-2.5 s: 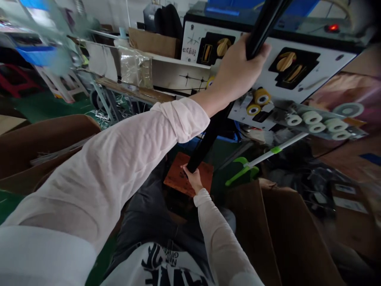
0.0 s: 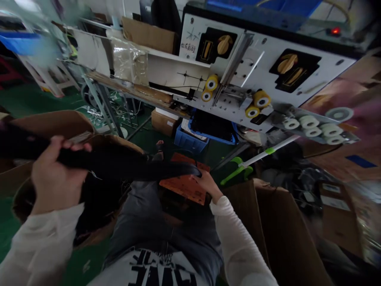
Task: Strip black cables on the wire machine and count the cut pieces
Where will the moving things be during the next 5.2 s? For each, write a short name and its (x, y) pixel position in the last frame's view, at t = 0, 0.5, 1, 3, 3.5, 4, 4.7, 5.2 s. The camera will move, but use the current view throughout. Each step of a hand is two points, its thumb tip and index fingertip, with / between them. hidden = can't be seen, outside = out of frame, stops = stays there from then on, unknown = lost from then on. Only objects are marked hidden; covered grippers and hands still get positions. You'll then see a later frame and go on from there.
thick bundle of black cables: (110, 164) (168, 205) (178, 184) hidden hidden (128, 176) (172, 191) (171, 185)
white tie strip: hidden hidden hidden hidden (148, 11) (154, 91) (167, 185) (163, 190)
left hand: (64, 139)/(62, 142) (150, 197)/(152, 183) (191, 187)/(190, 188) unknown
right hand: (190, 174)/(190, 177) (187, 193)/(190, 198) (192, 178)/(191, 155) (150, 18)/(154, 22) (157, 3)/(158, 10) (180, 120)/(179, 119) (179, 193)/(177, 194) (176, 187)/(175, 189)

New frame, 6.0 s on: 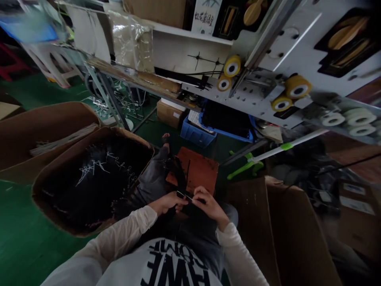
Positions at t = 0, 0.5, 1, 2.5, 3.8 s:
thick bundle of black cables: (182, 191) (184, 191) (181, 179) (185, 186) (185, 187)
white tie strip: (186, 196) (177, 190) (192, 175) (198, 193) (188, 187)
left hand: (191, 202)/(184, 201) (182, 201)/(177, 197) (183, 190)/(191, 178) (178, 185)/(179, 186) (184, 186)/(185, 188)
right hand: (192, 199)/(192, 201) (190, 185)/(183, 193) (185, 188)/(184, 191) (190, 189)/(191, 193) (188, 187)/(185, 187)

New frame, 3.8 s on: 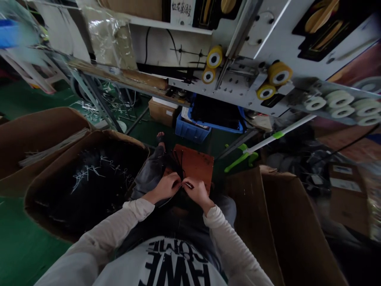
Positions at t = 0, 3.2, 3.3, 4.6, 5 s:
medium bundle of black cables: (167, 72) (167, 72) (167, 72) (167, 72) (175, 72)
left hand: (180, 183)/(181, 185) (117, 166)/(114, 163) (131, 138)/(129, 130) (149, 93)/(162, 68) (170, 81)/(171, 66)
right hand: (184, 184)/(181, 184) (176, 176)/(175, 176) (180, 172)/(177, 170) unknown

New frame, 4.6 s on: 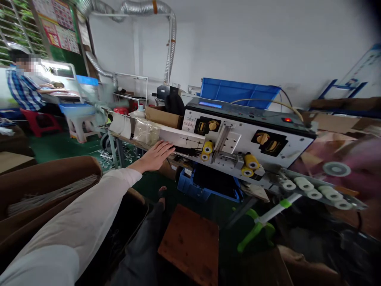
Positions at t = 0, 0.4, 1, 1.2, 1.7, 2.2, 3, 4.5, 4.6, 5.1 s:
medium bundle of black cables: (180, 150) (184, 150) (166, 204) outside (174, 228) (177, 226) (180, 228) (183, 240) (184, 238) (180, 235)
single black cable piece: hidden hidden (277, 263) (241, 269) (189, 260) hidden hidden hidden hidden hidden
left hand: (164, 161)/(176, 149) (180, 155)/(182, 146) outside outside (185, 231)/(185, 243) (187, 234)/(188, 245) (191, 238)/(189, 246) (194, 249)/(193, 259) (194, 251)/(192, 259) (190, 247)/(183, 261)

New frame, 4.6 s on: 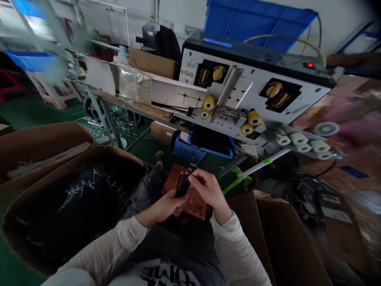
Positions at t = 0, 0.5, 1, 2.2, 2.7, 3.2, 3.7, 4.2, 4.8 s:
medium bundle of black cables: (182, 187) (178, 185) (164, 177) (218, 132) (224, 132) (135, 166) (168, 223) (186, 192) (185, 191)
left hand: (190, 196)/(188, 201) (187, 192)/(181, 203) (174, 187)/(170, 193) (267, 61)/(271, 85) (263, 121)/(270, 127) unknown
right hand: (190, 177)/(191, 183) (199, 180)/(203, 193) unknown

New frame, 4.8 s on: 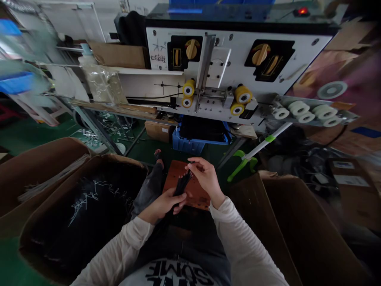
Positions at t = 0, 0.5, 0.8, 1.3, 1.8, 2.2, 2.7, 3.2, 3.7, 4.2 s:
medium bundle of black cables: (179, 189) (177, 185) (177, 187) (180, 184) (180, 189) (162, 182) (147, 179) (140, 178) (120, 182) (154, 185)
small bunch of black cables: (150, 102) (150, 102) (150, 102) (150, 102) (150, 102) (150, 102) (150, 102) (155, 102) (134, 129) (163, 187)
left hand: (188, 194)/(191, 196) (187, 189)/(188, 191) (187, 189)/(188, 191) (190, 188)/(189, 182) (190, 193)/(187, 199) (171, 183)/(171, 190) (154, 178)/(161, 186) (147, 179)/(154, 185) (128, 175)/(135, 180) (164, 178)/(166, 186)
right hand: (189, 164)/(188, 159) (191, 169)/(185, 160) (185, 177)/(183, 165) (181, 181)/(185, 164) (180, 182)/(181, 164) (173, 159)/(172, 149) (161, 110)/(166, 110) (164, 99)/(169, 100) (145, 133)/(140, 133) (157, 174)/(156, 185)

